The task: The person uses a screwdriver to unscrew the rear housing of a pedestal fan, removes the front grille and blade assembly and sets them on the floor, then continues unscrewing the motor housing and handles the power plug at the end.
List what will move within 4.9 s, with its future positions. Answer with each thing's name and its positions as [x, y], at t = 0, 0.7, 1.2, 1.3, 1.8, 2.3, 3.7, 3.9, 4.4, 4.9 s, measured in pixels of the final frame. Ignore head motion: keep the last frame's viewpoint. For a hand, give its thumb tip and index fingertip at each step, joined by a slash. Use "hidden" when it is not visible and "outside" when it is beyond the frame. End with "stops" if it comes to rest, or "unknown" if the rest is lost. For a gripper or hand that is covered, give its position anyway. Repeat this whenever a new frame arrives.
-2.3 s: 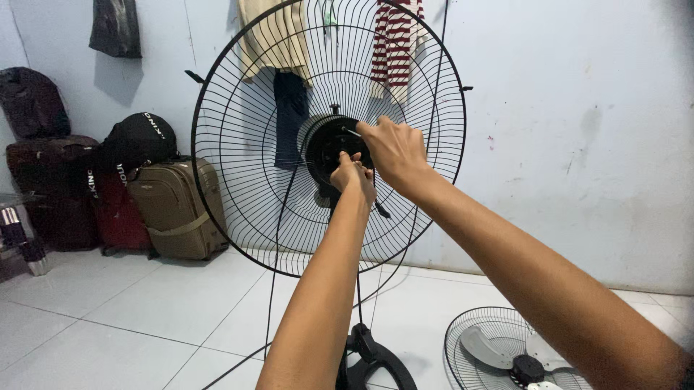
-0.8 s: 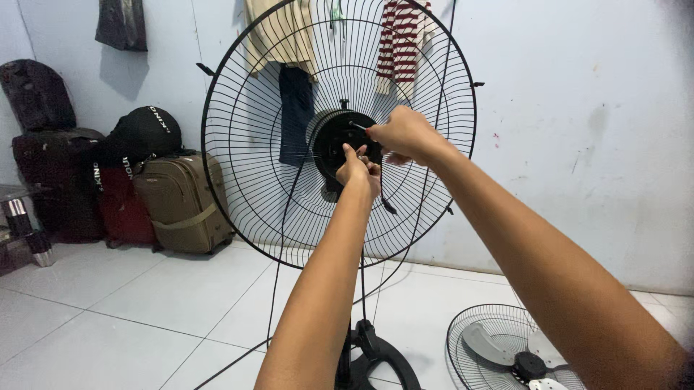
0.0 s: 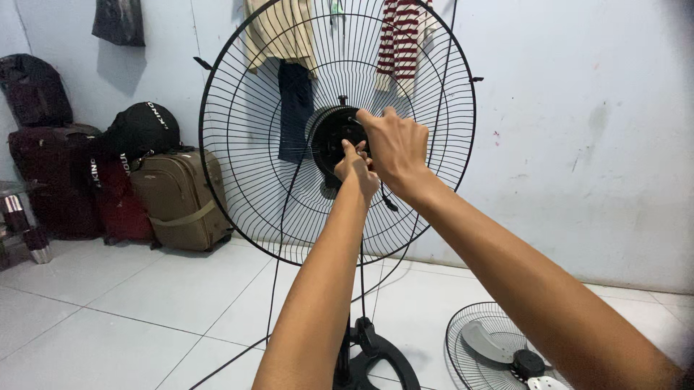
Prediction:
left hand: [341, 138]/[366, 143] [336, 139]/[348, 150] [326, 122]/[349, 121] [325, 121]/[345, 121] [330, 112]/[354, 116] [328, 108]/[355, 116] [326, 121]/[356, 117] stops
right hand: [371, 133]/[372, 123] [378, 136]/[389, 152] [377, 133]/[392, 143] [379, 134]/[390, 139] [383, 138]/[391, 129] [381, 128]/[400, 138] [378, 127]/[385, 132] [381, 120]/[379, 120] [376, 126]/[405, 139] [383, 133]/[392, 136]

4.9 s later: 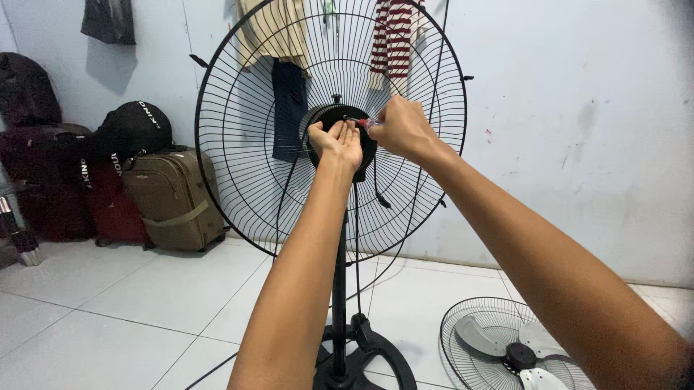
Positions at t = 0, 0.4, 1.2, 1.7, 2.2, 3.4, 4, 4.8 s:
right hand: [376, 130]/[385, 134] [377, 119]/[377, 119] [367, 129]/[377, 145] [369, 122]/[369, 117] [355, 119]/[373, 110] [374, 137]/[379, 124] [373, 127]/[383, 139] [368, 137]/[387, 135]

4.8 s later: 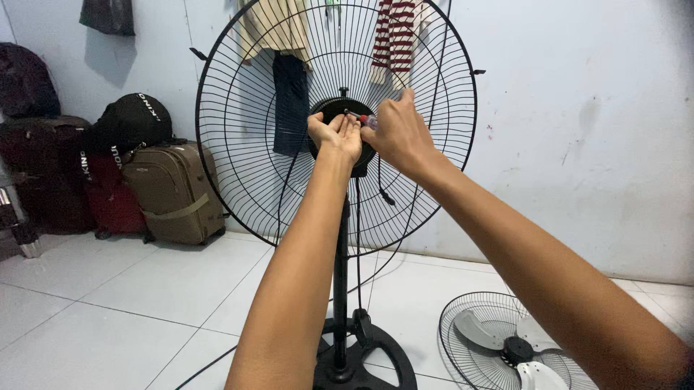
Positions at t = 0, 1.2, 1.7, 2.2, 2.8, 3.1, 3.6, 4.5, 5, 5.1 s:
left hand: [315, 112]/[346, 110] [317, 110]/[344, 111] [317, 109]/[345, 109] [316, 107]/[345, 109] [317, 109]/[346, 109] [318, 108]/[349, 106] [324, 98]/[349, 104] [324, 102]/[347, 109] stops
right hand: [370, 132]/[389, 130] [373, 132]/[381, 116] [372, 127]/[375, 136] [386, 134]/[376, 124] [367, 127]/[369, 133] [370, 125]/[374, 125] [383, 127]/[372, 124] [366, 129]/[368, 132] [380, 129]/[371, 125] [380, 132]/[370, 126]

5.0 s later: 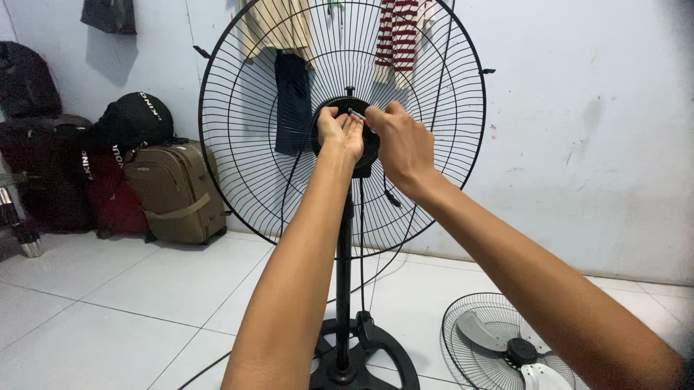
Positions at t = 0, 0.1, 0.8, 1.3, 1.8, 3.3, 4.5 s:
right hand: [384, 129]/[374, 125] [384, 132]/[374, 126] [380, 123]/[372, 112] [366, 130]/[363, 128] [374, 122]/[378, 115] [376, 118]/[385, 118] [386, 123]/[381, 115]

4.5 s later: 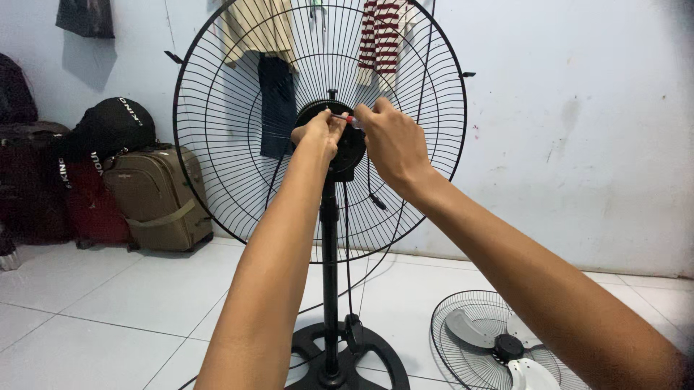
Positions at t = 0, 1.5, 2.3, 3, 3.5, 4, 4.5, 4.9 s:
screwdriver with red and clear handle: [349, 119] [361, 125] [431, 237] outside outside outside outside outside
small metal screw: [331, 115] hidden hidden hidden outside stops
left hand: [326, 105]/[332, 112] [321, 113]/[328, 117] [410, 229]/[412, 224] outside outside outside outside [353, 325]/[354, 321]
right hand: [370, 126]/[365, 117] [378, 141]/[376, 126] [441, 248]/[435, 247] outside outside outside outside outside

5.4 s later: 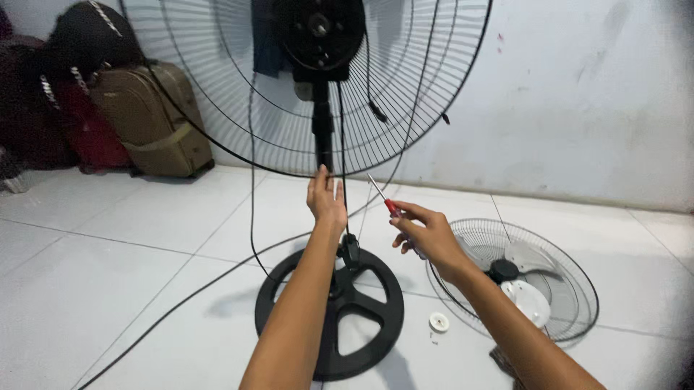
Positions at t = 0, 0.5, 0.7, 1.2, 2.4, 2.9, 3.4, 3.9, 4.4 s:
screwdriver with red and clear handle: [394, 210] [364, 118] [362, 105] [364, 101] [362, 89] [358, 85] [369, 87] [366, 91] [363, 92]
left hand: [321, 166]/[318, 165] [342, 162]/[334, 152] [343, 165]/[337, 155] [346, 167]/[339, 156] [349, 167]/[340, 158] [348, 169]/[341, 160] [344, 168]/[339, 160] stops
right hand: [395, 222]/[390, 205] [363, 130]/[361, 118] [363, 118]/[364, 104] [366, 114]/[363, 103] [364, 95]/[367, 83] [377, 99]/[372, 95] [383, 89]/[390, 85] [373, 98]/[376, 112] [362, 103]/[371, 102]

